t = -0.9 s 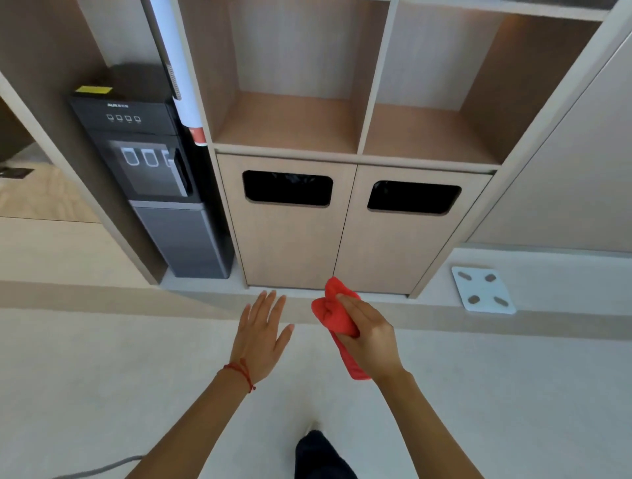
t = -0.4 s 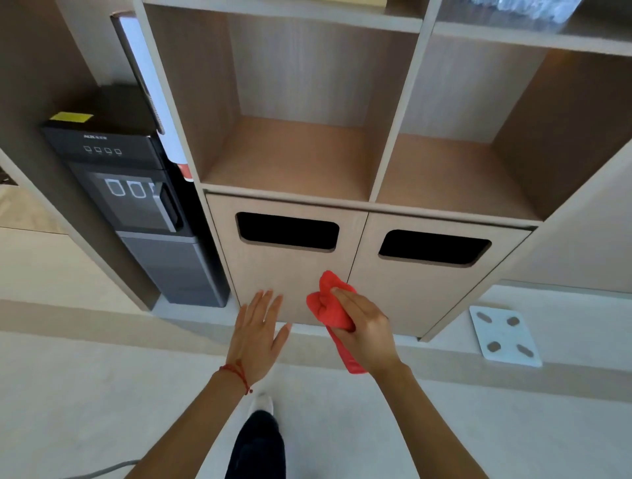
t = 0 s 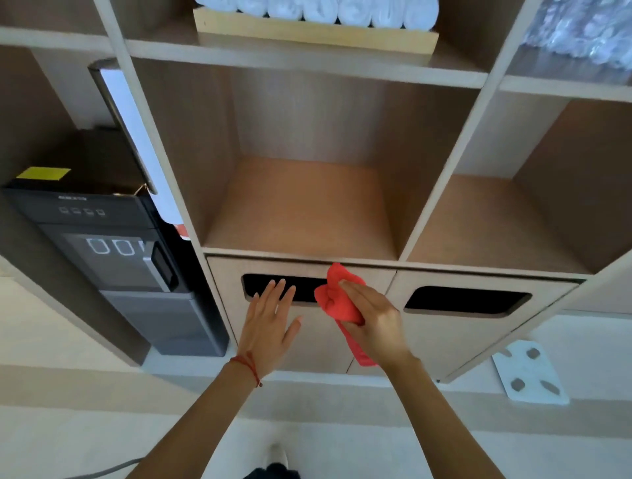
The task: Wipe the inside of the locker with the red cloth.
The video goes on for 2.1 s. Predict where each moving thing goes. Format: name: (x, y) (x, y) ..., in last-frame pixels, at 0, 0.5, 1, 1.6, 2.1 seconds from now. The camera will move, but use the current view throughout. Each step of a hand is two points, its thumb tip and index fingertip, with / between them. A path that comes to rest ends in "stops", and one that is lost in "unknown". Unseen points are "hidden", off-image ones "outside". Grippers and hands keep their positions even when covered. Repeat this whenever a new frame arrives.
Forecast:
red cloth: (346, 308) (335, 226) (332, 224) (329, 210) (327, 204)
left hand: (300, 314)/(291, 286) (289, 239)/(282, 223) (284, 220)/(275, 210) stops
right hand: (342, 314)/(343, 284) (330, 236)/(325, 209) (313, 232)/(309, 209) (311, 216)/(309, 195) (306, 216)/(312, 194)

